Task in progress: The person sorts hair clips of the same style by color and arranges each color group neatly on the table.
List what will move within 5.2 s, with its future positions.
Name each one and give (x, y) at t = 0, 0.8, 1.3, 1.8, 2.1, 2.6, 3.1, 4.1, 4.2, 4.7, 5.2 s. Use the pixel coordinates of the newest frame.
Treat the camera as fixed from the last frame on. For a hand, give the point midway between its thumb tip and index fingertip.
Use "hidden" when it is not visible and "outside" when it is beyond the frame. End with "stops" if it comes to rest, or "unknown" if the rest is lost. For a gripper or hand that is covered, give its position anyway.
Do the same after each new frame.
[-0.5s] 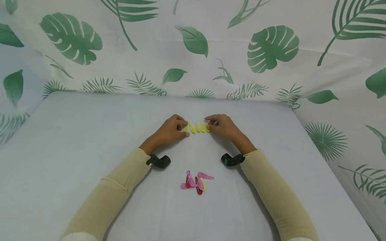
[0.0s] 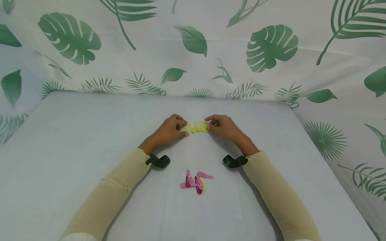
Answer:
yellow hair clip: (203, 184) (203, 184) (203, 184) (203, 184) (203, 184) (203, 184) (203, 184) (202, 183) (202, 182) (201, 177) (203, 170)
pink hair clip: (199, 183) (199, 183) (199, 183) (199, 183) (199, 183) (199, 183) (199, 183) (199, 180) (199, 180) (205, 190) (205, 190)
right hand: (213, 124) (214, 124) (214, 124) (214, 126) (215, 133) (211, 150) (208, 166) (205, 178) (206, 177) (208, 173) (209, 168)

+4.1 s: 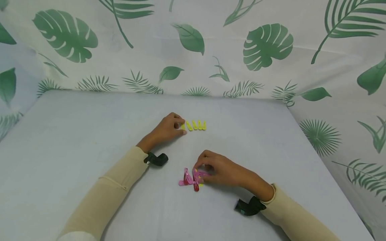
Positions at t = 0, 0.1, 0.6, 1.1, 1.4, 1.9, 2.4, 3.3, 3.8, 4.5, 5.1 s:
yellow hair clip: (200, 181) (200, 180) (199, 175) (200, 168) (202, 165) (205, 156) (210, 148) (212, 130) (210, 126) stops
pink hair clip: (197, 178) (197, 178) (202, 187) stops
right hand: (203, 175) (204, 174) (206, 170) (207, 166) (206, 163) (210, 154) (214, 145) (218, 127) (216, 123) (215, 122) (215, 119)

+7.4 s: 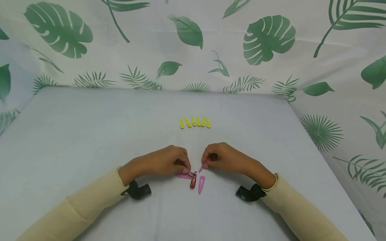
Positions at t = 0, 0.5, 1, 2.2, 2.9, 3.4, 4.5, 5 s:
pink hair clip: (204, 165) (202, 165) (202, 159) (200, 141) (194, 138) stops
pink hair clip: (190, 173) (186, 165) (182, 157) (180, 139) stops
left hand: (195, 171) (194, 164) (191, 154) (190, 136) (191, 134) (191, 135) (192, 139) (191, 139)
right hand: (210, 166) (210, 164) (209, 159) (205, 139) (199, 134) (198, 133) (205, 137) (205, 165)

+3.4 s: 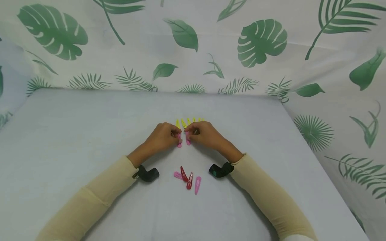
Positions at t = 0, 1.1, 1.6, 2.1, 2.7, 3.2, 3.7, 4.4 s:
pink hair clip: (198, 185) (198, 185) (198, 185) (197, 186) (196, 188) (194, 173) (196, 164) (201, 155)
right hand: (194, 134) (201, 138) (201, 166) (200, 180) (201, 186) (199, 176) (200, 166) (203, 152)

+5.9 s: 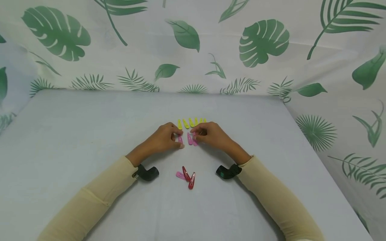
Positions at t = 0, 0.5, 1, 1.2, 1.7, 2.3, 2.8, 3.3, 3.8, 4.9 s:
pink hair clip: (180, 175) (180, 175) (180, 175) (180, 175) (180, 175) (180, 175) (181, 174) (185, 171) (185, 170) (189, 154)
right hand: (200, 135) (199, 134) (200, 133) (198, 132) (192, 147) (184, 172) (185, 175) (190, 171) (190, 170) (193, 153)

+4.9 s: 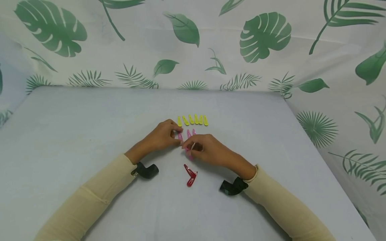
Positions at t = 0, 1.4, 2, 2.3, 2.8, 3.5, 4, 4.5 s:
pink hair clip: (189, 152) (201, 136) stops
red hair clip: (189, 171) (189, 171) (189, 171) (189, 171) (189, 171) (189, 171) (190, 169) (185, 165)
left hand: (189, 136) (190, 137) (190, 137) (191, 136) (195, 139) (197, 165) (199, 169) (196, 167)
right hand: (193, 151) (206, 131) (206, 130) (206, 129) (213, 131) (219, 137) stops

